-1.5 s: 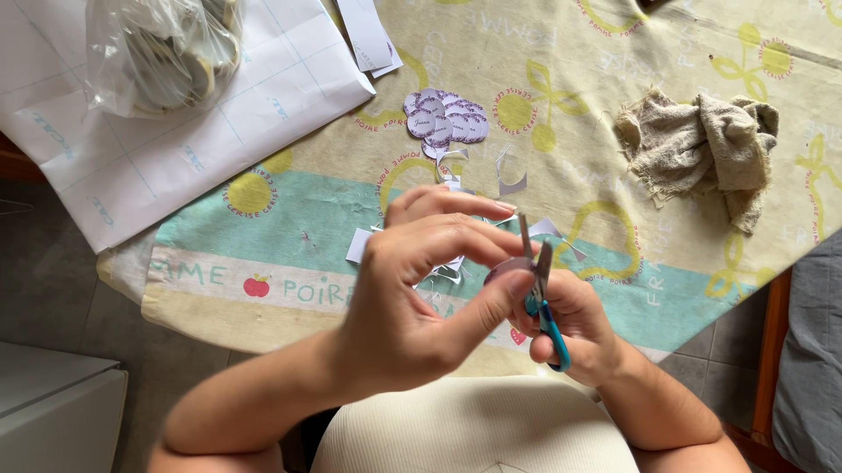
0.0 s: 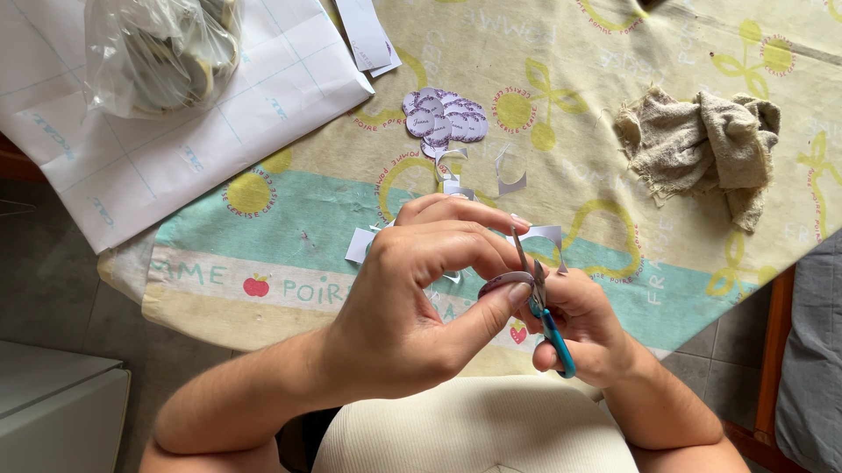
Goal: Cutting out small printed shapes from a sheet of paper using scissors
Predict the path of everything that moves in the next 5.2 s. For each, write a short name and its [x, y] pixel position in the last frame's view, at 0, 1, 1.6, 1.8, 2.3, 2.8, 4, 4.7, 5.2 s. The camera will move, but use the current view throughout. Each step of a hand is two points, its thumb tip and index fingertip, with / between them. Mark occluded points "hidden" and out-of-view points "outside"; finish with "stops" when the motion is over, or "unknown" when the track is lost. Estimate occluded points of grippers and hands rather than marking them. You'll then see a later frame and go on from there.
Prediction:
teal-handled scissors: [542, 307] [586, 240] [609, 249] [603, 247] [597, 242] [576, 209] [518, 215] [517, 218] [522, 224]
round purple-printed paper label: [507, 282] [436, 130] stops
paper label with purple wreath print: hidden [449, 243] [449, 243] [450, 242] [466, 241] [537, 232] [491, 190] stops
left hand: [528, 286]/[516, 300] [442, 147]/[433, 105] [425, 232]/[413, 220] [450, 252]/[434, 219] [464, 252]/[476, 213] [551, 215]/[540, 174] [504, 193]/[506, 192] [503, 193]/[509, 185] [514, 197]/[520, 186]
right hand: [546, 363]/[538, 329] [617, 259]/[575, 306] [626, 283]/[583, 315] [618, 279]/[579, 310] [612, 268]/[567, 292] [546, 243]/[556, 243] [526, 252]/[499, 261] [524, 256]/[511, 272] [530, 256]/[516, 272]

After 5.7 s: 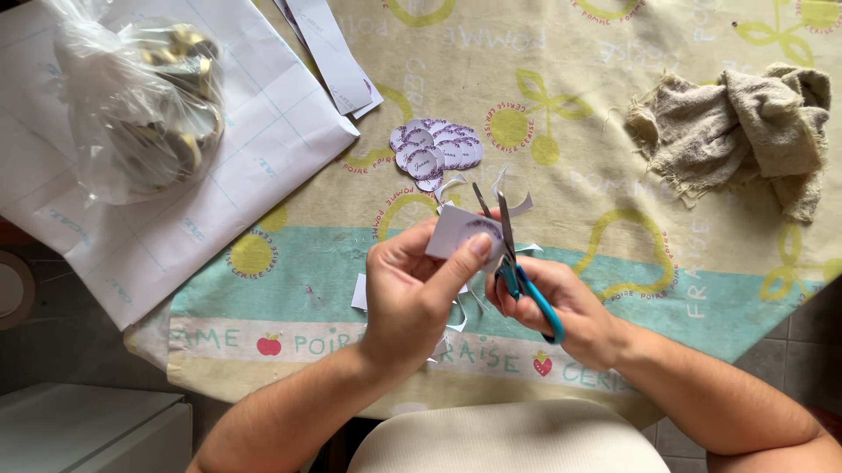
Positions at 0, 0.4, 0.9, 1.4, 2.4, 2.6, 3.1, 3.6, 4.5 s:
left hand: [484, 245]/[489, 237] [482, 240]/[490, 227] [483, 241]/[488, 212] [480, 242]/[487, 231] [485, 247]/[496, 223] [485, 248]/[497, 224] [484, 252]/[497, 229] [477, 229]/[491, 225] [490, 241]/[484, 261]
right hand: [518, 304]/[509, 313] [516, 299]/[505, 307] [514, 303]/[504, 310] [516, 302]/[509, 313] [522, 307]/[521, 318] [520, 308]/[524, 318] [521, 309]/[524, 321] [519, 308]/[515, 335] [517, 308]/[510, 328]

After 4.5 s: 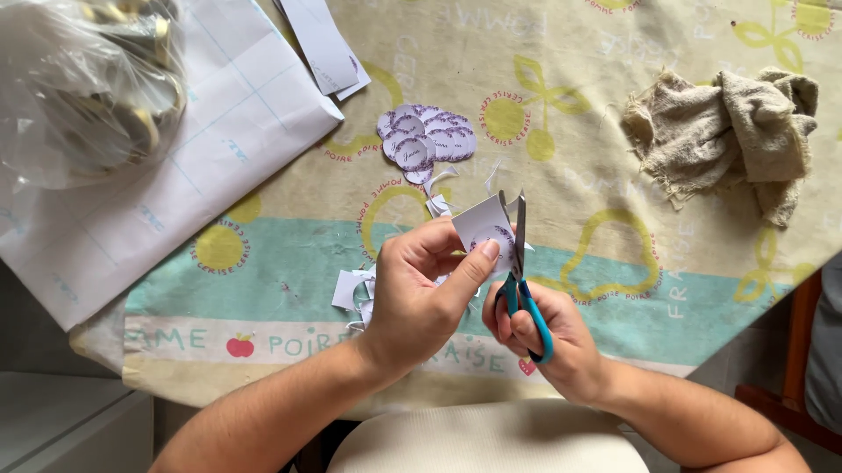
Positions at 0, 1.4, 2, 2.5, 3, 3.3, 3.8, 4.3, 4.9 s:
teal-handled scissors: [517, 279] [528, 283] [529, 291] [527, 296] [522, 298] [525, 304] stops
paper label with purple wreath print: [488, 239] [501, 252] [501, 256] [502, 257] [498, 257] [504, 270] [503, 273] [514, 266] [510, 275]
left hand: [493, 247]/[486, 269] [507, 257]/[468, 286] [506, 261]/[495, 281] [505, 264]/[496, 284] [503, 252]/[502, 270] [507, 266]/[499, 288] [508, 268]/[504, 287] [520, 278]/[508, 292] [509, 280]/[500, 303]
right hand: [518, 318]/[506, 335] [529, 322]/[517, 337] [533, 331]/[524, 346] [532, 335]/[533, 352] [524, 334]/[521, 356] [528, 344]/[515, 347] [528, 348]/[533, 357] [535, 348]/[524, 354] [530, 350]/[517, 348]

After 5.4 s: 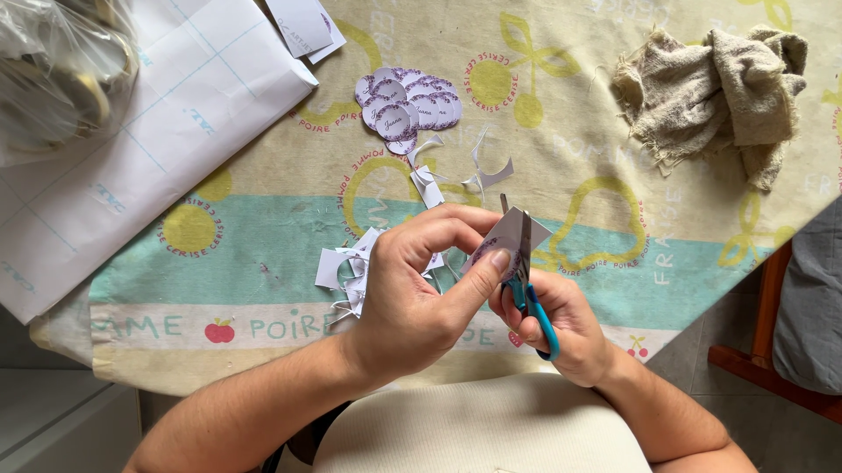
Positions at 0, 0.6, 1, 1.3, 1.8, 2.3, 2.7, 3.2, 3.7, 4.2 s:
teal-handled scissors: [522, 280] [525, 282] [519, 283] [521, 282] [526, 289] [527, 295] [523, 290] [527, 291] stops
paper label with purple wreath print: [505, 246] [505, 248] [500, 255] [499, 255] [497, 260] [496, 265] [498, 262] [502, 268] stops
left hand: [504, 251]/[493, 274] [513, 259]/[501, 264] [505, 255]/[501, 284] [503, 258]/[501, 288] [507, 262]/[498, 287] [509, 271]/[503, 287] [506, 260]/[507, 273] [509, 267]/[498, 295] stops
right hand: [526, 323]/[518, 326] [530, 328]/[519, 332] [522, 327]/[505, 316] [525, 328]/[510, 316] [529, 334]/[520, 330] [534, 341]/[529, 333] [527, 335]/[515, 333] [532, 338]/[518, 326] [534, 345]/[530, 337] [531, 339]/[532, 325]

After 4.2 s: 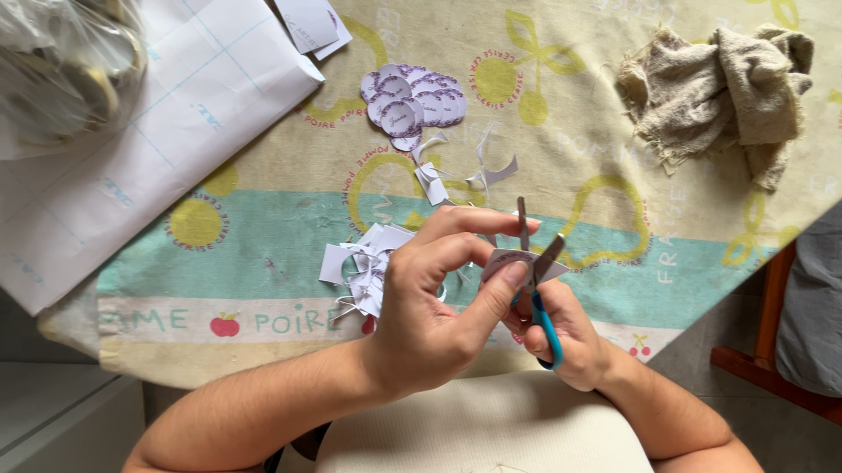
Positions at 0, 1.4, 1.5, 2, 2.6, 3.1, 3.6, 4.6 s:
paper label with purple wreath print: [509, 267] [505, 272] [505, 273] [507, 266] [505, 269] [504, 273] [512, 271] [506, 286]
left hand: [515, 263]/[507, 291] [517, 272]/[490, 300] [517, 276]/[490, 300] [517, 260]/[507, 276] [517, 267]/[501, 297] [520, 275]/[496, 304] [523, 273]/[516, 302] [524, 294]/[493, 324]
right hand: [534, 334]/[536, 321] [542, 345]/[539, 333] [541, 349]/[542, 332] [537, 347]/[526, 340] [535, 342]/[508, 315] [539, 350]/[532, 332] [541, 348]/[497, 295] [540, 359]/[491, 300]

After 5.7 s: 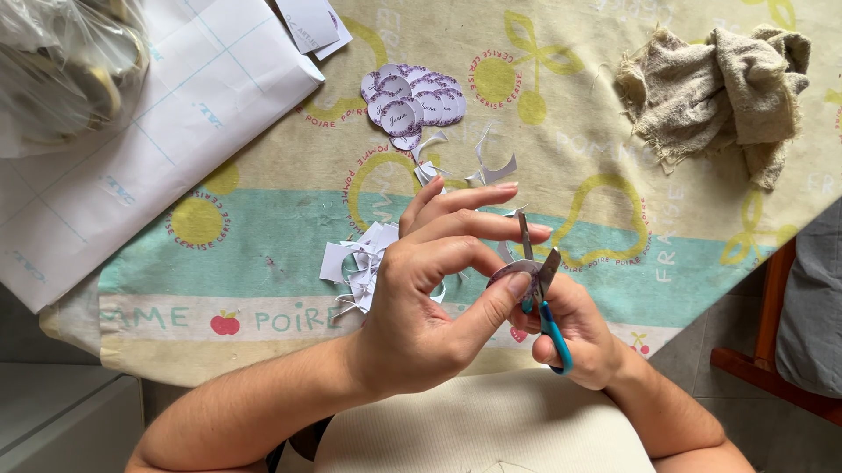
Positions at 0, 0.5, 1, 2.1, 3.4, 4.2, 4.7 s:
teal-handled scissors: [539, 300] [541, 304] [542, 309] [537, 304] [536, 312] [532, 319] [569, 307]
paper label with purple wreath print: [513, 273] [512, 277] [515, 285] [510, 277] [502, 290] [494, 299] [489, 290]
left hand: [523, 273]/[513, 303] [526, 283]/[507, 303] [527, 284]/[515, 314] [525, 272]/[513, 297] [528, 292]/[500, 321] [512, 307]/[495, 325] [517, 302]/[493, 307]
right hand: [547, 350]/[504, 312] [545, 357]/[524, 335] [545, 358]/[502, 306] [541, 353]/[524, 334] [544, 365]/[533, 339] [541, 373]/[533, 342] [576, 353]/[558, 342]

